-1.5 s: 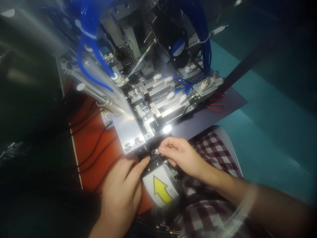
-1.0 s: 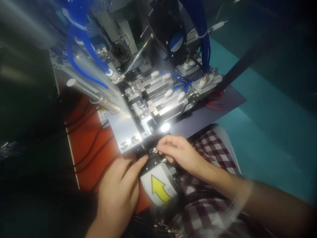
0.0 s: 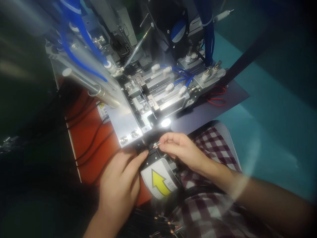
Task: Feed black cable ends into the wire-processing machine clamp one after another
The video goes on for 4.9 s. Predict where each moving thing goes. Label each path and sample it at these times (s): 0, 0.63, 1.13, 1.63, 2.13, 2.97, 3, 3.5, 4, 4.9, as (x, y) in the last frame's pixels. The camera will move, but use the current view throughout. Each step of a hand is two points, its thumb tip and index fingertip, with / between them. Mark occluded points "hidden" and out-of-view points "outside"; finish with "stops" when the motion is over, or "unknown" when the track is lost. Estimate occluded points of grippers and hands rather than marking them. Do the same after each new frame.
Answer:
black cable with stripped end: (149, 151) (149, 150) (149, 150) (141, 156) (127, 171) (126, 170) (126, 168) (113, 154) (110, 157) (104, 163)
left hand: (134, 164)/(145, 154) (134, 164)/(145, 154) (133, 164)/(145, 154) (133, 165)/(136, 160) (106, 189)/(123, 178) (107, 183)/(121, 176) (107, 180)/(120, 173) (114, 160)/(110, 147) unknown
right hand: (160, 147)/(161, 148) (159, 146)/(162, 148) (160, 143)/(161, 148) (157, 143)/(161, 148) (156, 147)/(162, 151) (202, 160)/(205, 164) (203, 162)/(206, 166) (199, 183)/(203, 183) (197, 194)/(205, 193) outside

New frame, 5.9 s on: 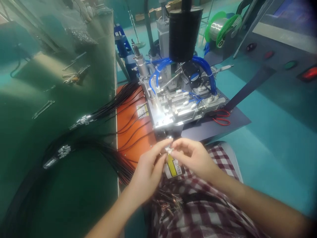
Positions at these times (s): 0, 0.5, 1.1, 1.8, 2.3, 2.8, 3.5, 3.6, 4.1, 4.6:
black cable with stripped end: (161, 154) (158, 153) (150, 152) (149, 154) (150, 154) (152, 156) (155, 155) (155, 155) (155, 153) (159, 156)
left hand: (165, 156)/(170, 143) (164, 153)/(163, 150) (153, 150)/(153, 150) (152, 148)/(152, 156) (151, 150)/(151, 156) (155, 149)/(154, 157) (158, 152)/(157, 157) (158, 152)/(157, 156) (160, 153)/(158, 156) (163, 159)/(161, 160)
right hand: (170, 153)/(171, 151) (165, 150)/(166, 153) (159, 152)/(159, 159) (158, 154)/(161, 161) (156, 153)/(161, 160) (160, 156)/(162, 165) (161, 150)/(164, 155) (162, 150)/(164, 156) (164, 151)/(163, 152) (165, 157)/(167, 162)

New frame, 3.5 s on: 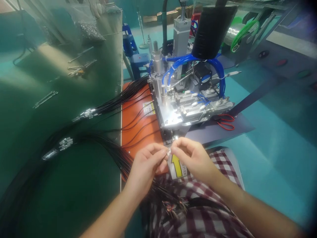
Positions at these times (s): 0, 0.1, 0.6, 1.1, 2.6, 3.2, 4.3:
black cable with stripped end: (164, 153) (164, 153) (165, 151) (169, 154) (163, 151) (159, 153) (170, 138)
left hand: (169, 150)/(167, 155) (169, 150)/(166, 154) (171, 151)/(167, 154) (174, 157)/(170, 158) (168, 150)/(164, 155) (163, 155)/(159, 158) (170, 141)/(170, 142)
right hand: (171, 148)/(173, 154) (172, 148)/(173, 155) (174, 150)/(173, 151) (176, 155)/(178, 161) (170, 150)/(171, 153) (162, 152)/(170, 163) (179, 134)/(179, 140)

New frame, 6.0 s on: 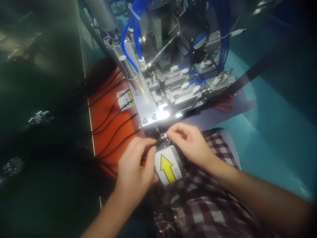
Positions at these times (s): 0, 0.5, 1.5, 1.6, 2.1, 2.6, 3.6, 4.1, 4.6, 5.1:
left hand: (151, 150)/(155, 145) (152, 149)/(160, 142) stops

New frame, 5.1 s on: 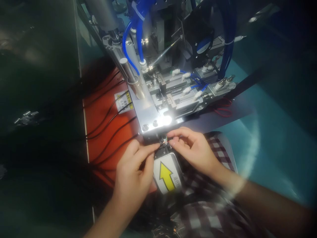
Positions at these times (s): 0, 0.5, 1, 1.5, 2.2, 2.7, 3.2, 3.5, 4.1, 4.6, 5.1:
right hand: (171, 143)/(167, 139) (173, 143)/(170, 138) (170, 140)/(171, 143) (170, 139)/(170, 144) (172, 141)/(171, 145) (173, 141)/(167, 138) (172, 139)/(171, 142) (170, 138)/(169, 141) (174, 138)/(167, 137) (172, 140)/(169, 141) (171, 140)/(170, 143)

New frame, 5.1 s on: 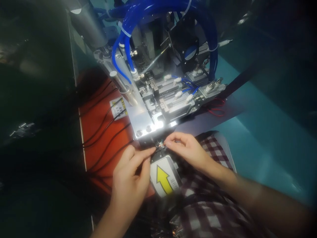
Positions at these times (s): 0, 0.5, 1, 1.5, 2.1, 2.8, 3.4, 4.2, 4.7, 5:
right hand: (166, 143)/(165, 147) (166, 143)/(164, 144) (170, 146)/(165, 143) (171, 150)/(164, 143) (173, 151)/(165, 143) (172, 149)/(165, 142) (168, 147)/(159, 142) (167, 143)/(166, 144) (166, 142)/(166, 146) (165, 142)/(166, 147)

